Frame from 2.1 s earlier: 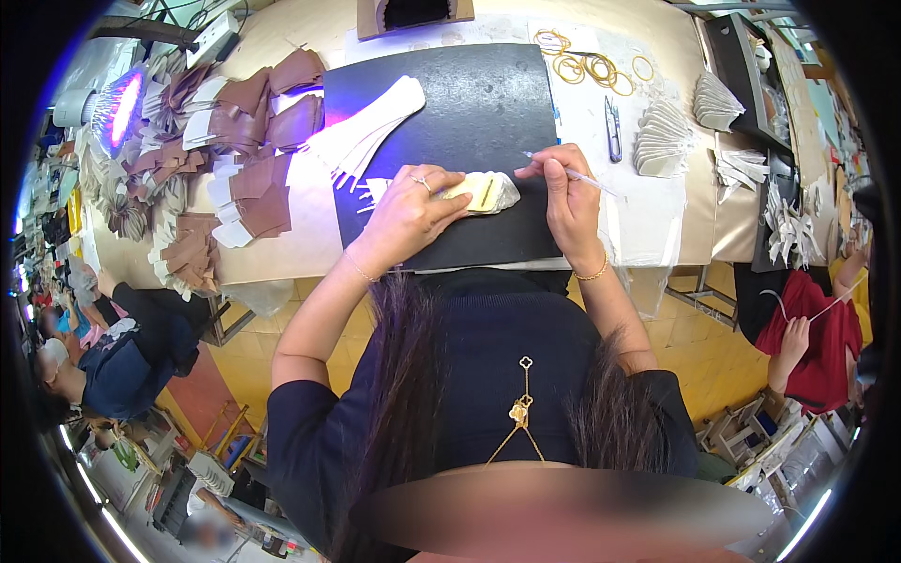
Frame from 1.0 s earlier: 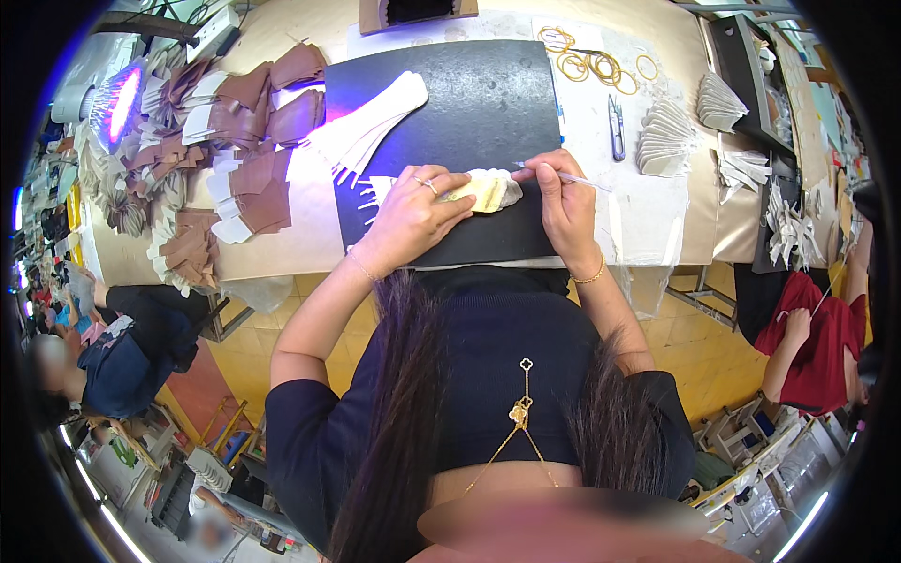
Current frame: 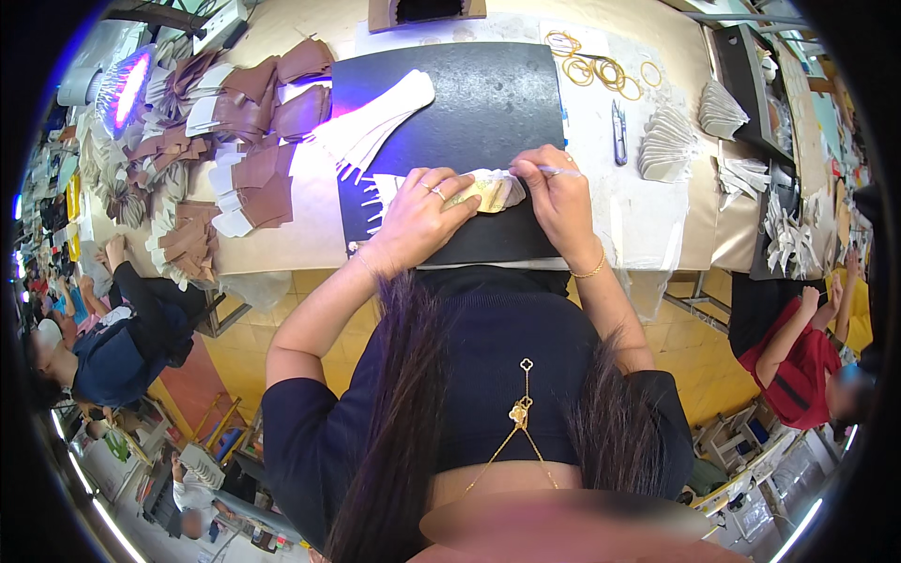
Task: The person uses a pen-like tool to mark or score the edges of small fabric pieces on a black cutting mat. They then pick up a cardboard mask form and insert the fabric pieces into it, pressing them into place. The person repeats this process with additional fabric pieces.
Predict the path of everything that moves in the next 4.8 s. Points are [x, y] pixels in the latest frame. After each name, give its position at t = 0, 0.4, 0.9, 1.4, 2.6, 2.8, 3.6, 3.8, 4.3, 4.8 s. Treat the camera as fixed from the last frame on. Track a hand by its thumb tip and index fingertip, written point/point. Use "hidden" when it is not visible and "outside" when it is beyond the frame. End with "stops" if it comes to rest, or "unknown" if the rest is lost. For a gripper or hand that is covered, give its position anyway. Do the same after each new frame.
yellow slotted card template: [473, 191] [476, 200] [403, 149] [457, 184] [470, 193] [472, 193] [471, 202] [474, 201] [470, 194] [346, 132]
thin marking pen: [548, 170] [551, 175] [542, 178] [574, 175] [513, 177] [512, 164] [550, 177] [541, 186] [554, 179] [526, 196]
white fringed fabric piece: [458, 190] [456, 190] [356, 158] [374, 122] [374, 122] [374, 122] [374, 122] [374, 122] [374, 122] hidden
white fringed fabric piece: hidden hidden [448, 198] [448, 198] [448, 198] [448, 198] [448, 198] [448, 198] [451, 196] [330, 147]
left hand: [467, 214]/[473, 200] [467, 215]/[471, 204] [407, 173]/[399, 156] [455, 206]/[456, 189] [475, 214]/[473, 197] [473, 214]/[473, 197] [469, 219]/[469, 209] [469, 219]/[470, 202] [469, 217]/[475, 189] [362, 156]/[346, 125]
right hand: [515, 162]/[518, 168] [526, 165]/[512, 166] [515, 169]/[506, 168] [549, 161]/[535, 163] [488, 186]/[496, 189] [488, 165]/[494, 167] [524, 168]/[516, 169] [514, 174]/[509, 171] [536, 173]/[515, 174] [497, 185]/[495, 179]

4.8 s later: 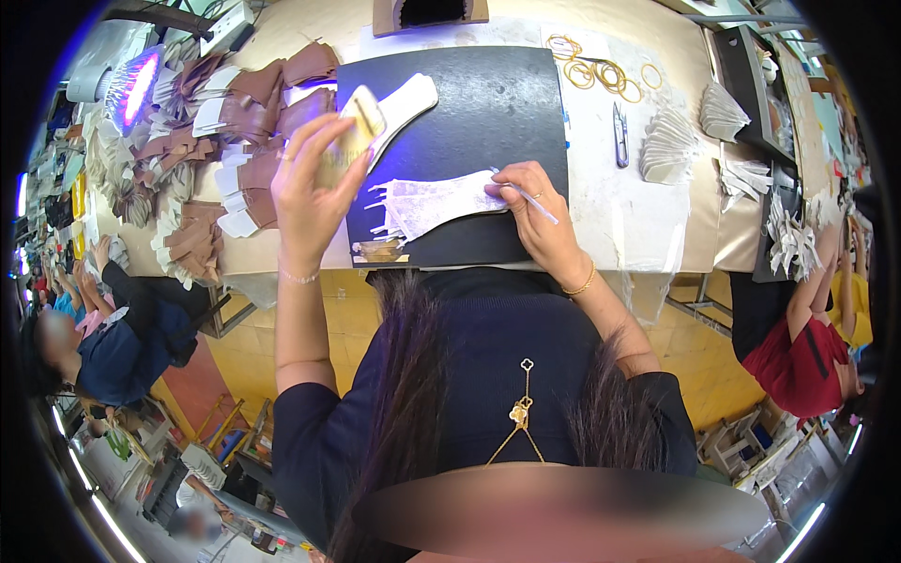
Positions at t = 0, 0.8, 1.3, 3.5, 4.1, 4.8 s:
yellow slotted card template: [351, 134] [479, 193] [479, 193] [456, 186] [474, 196] [471, 190]
thin marking pen: [528, 197] [563, 180] [560, 180] [562, 170] [557, 181] [525, 207]
white fringed fabric piece: [335, 148] [375, 124] [375, 124] hidden hidden hidden
left hand: [366, 158]/[351, 127] [474, 218]/[482, 198] [475, 218]/[483, 197] [447, 182]/[451, 167] [464, 217]/[469, 198] [469, 210]/[472, 192]
right hand: [499, 187]/[497, 181] [538, 168]/[527, 165] [536, 170]/[526, 173] [538, 159]/[527, 168] [536, 173]/[527, 177] [497, 197]/[496, 189]

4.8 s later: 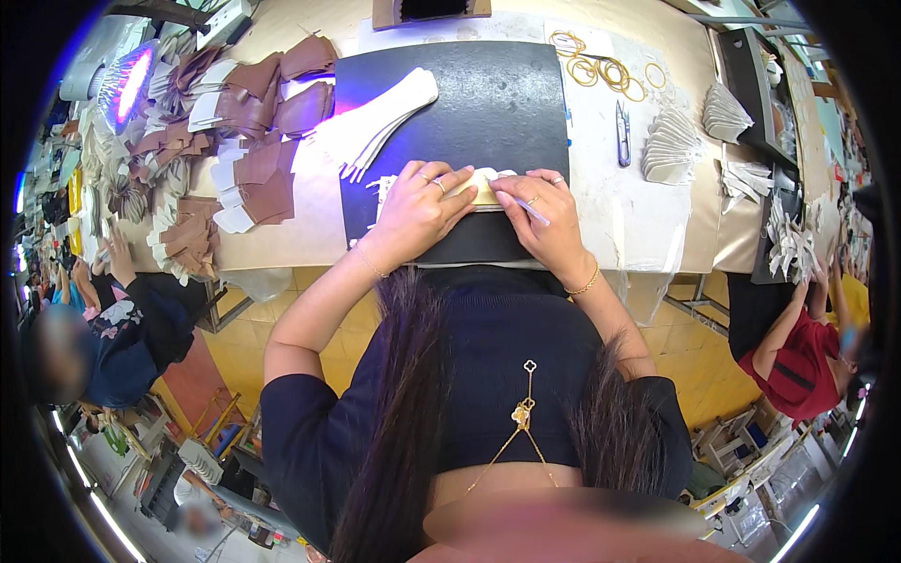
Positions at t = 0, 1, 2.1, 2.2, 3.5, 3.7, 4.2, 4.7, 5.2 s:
thin marking pen: [525, 205] [545, 178] [542, 191] [547, 189] [553, 190] [551, 189] [551, 187] [519, 206] [551, 197]
white fringed fabric piece: [450, 191] [450, 191] [453, 192] [453, 195] [378, 113] stops
right hand: [497, 195]/[496, 186] [530, 167]/[507, 167] [523, 181]/[507, 173] [524, 180]/[508, 173] [534, 179]/[519, 172] [535, 179]/[517, 173] [534, 178]/[516, 174] [498, 194]/[496, 187] [524, 185]/[519, 182]

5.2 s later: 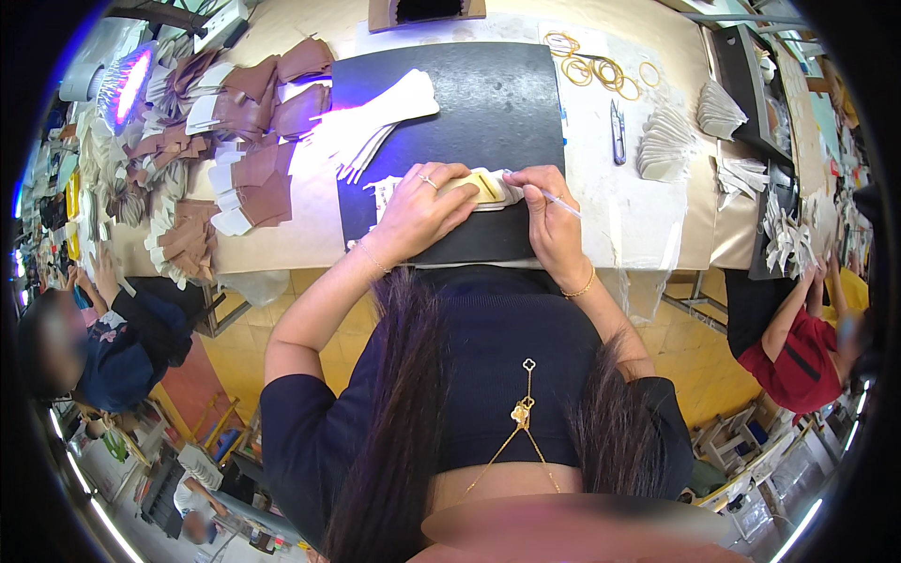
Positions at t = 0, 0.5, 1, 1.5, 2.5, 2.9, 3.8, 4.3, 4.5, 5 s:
yellow slotted card template: [473, 186] [391, 140] [328, 105] [312, 107] [276, 109] [402, 99] [474, 200] stops
thin marking pen: [548, 196] [532, 198] [516, 201] [481, 182] [477, 197] [532, 179] [548, 197] [515, 236] [510, 234] [516, 245]
white fringed fabric piece: [449, 190] [353, 149] [375, 115] stops
white fringed fabric piece: hidden [439, 185] [439, 171] [428, 166] [412, 200] [442, 200] stops
left hand: [470, 205]/[470, 188] [394, 159]/[386, 135] [335, 121]/[322, 99] [322, 126]/[307, 104] [287, 125]/[269, 105] [415, 122]/[411, 104] [467, 219]/[472, 204] [463, 219]/[471, 202] stops
right hand: [520, 184]/[515, 181] [511, 188]/[504, 181] [498, 193]/[495, 179] [459, 190]/[467, 167] [455, 209]/[463, 198] [512, 177]/[517, 171] [532, 185]/[524, 181] [498, 218]/[499, 211] [492, 216]/[494, 208] [501, 230]/[503, 229]

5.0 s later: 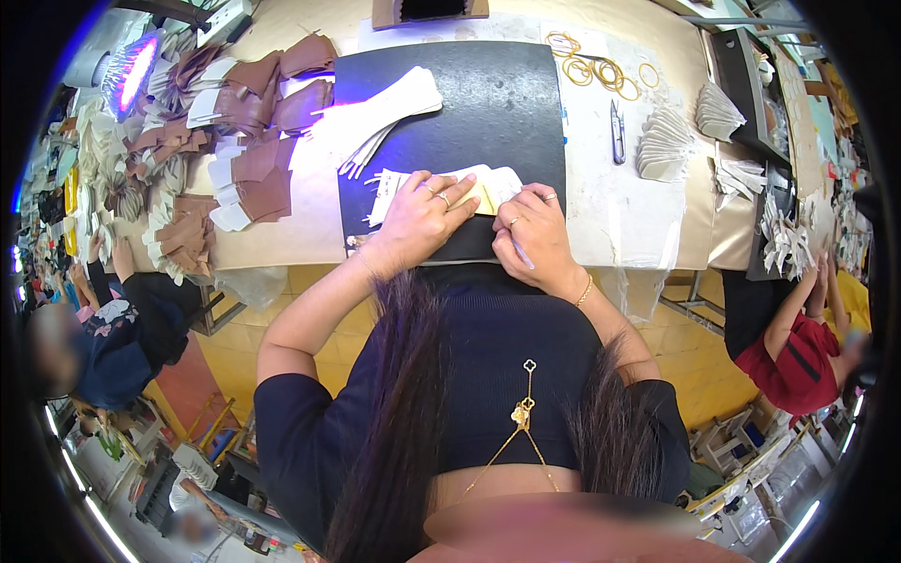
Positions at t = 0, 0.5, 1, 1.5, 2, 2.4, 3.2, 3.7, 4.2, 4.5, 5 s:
yellow slotted card template: [470, 197] [471, 200] [464, 187] [324, 161] [400, 97] [464, 182] [467, 183] [465, 183] [466, 182] [382, 155] [445, 155]
thin marking pen: [517, 242] [550, 231] [533, 202] [511, 211] [520, 208] [545, 193] [527, 212] [505, 209] [531, 205] [521, 218] [541, 205]
white fringed fabric piece: [443, 197] [444, 197] [441, 190] [378, 110] [378, 110] [378, 110] [378, 110] [378, 110] [378, 110] [378, 110] hidden
white fringed fabric piece: hidden hidden hidden [435, 177] [440, 182] [440, 182] [440, 182] [440, 182] [439, 183] [341, 172] [375, 112]
left hand: [459, 217]/[472, 199] [461, 216]/[471, 202] [457, 202]/[456, 188] [341, 170]/[329, 143] [403, 113]/[398, 94] [456, 198]/[462, 181] [461, 201]/[470, 185] [458, 197]/[472, 185] [459, 197]/[466, 180] [386, 178]/[387, 151] [442, 168]/[442, 152]
right hand: [501, 227]/[504, 226] [525, 197]/[519, 192] [512, 183]/[511, 174] [494, 196]/[498, 183] [502, 198]/[505, 182] [525, 178]/[525, 166] [503, 191]/[503, 188] [490, 189]/[492, 187] [512, 183]/[507, 178] [502, 194]/[499, 188] [524, 186]/[520, 178]

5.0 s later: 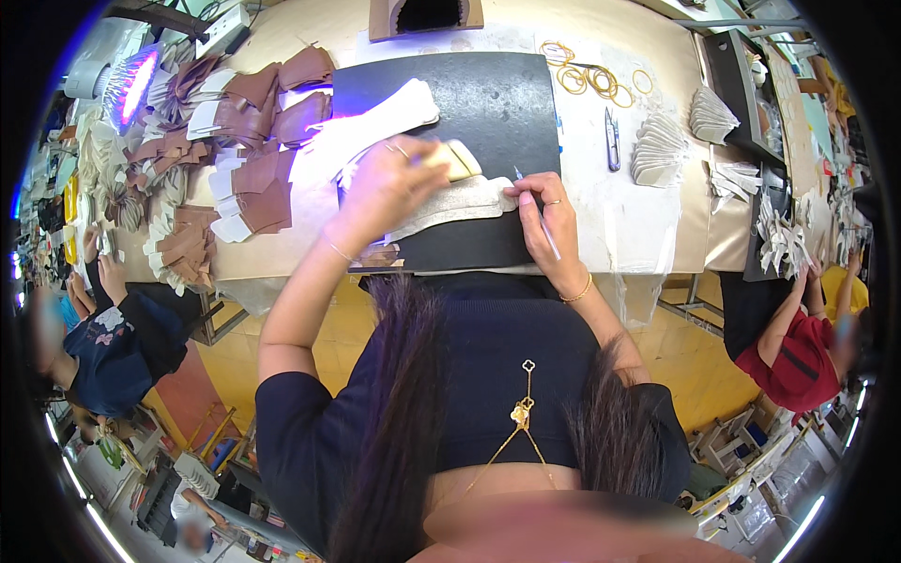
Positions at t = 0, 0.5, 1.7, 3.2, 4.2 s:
yellow slotted card template: [442, 166] [465, 194] [464, 195] [470, 205] [470, 204]
white fringed fabric piece: [445, 201] [445, 201] [443, 200] [370, 131] [370, 131]
left hand: [439, 180]/[439, 164] [464, 215]/[468, 198] [465, 213]/[468, 194] [464, 225]/[471, 209] [461, 226]/[470, 208]
right hand: [520, 196]/[517, 188] [521, 193]/[518, 184] [513, 195]/[511, 194] [521, 192]/[515, 191] [502, 221]/[504, 220]

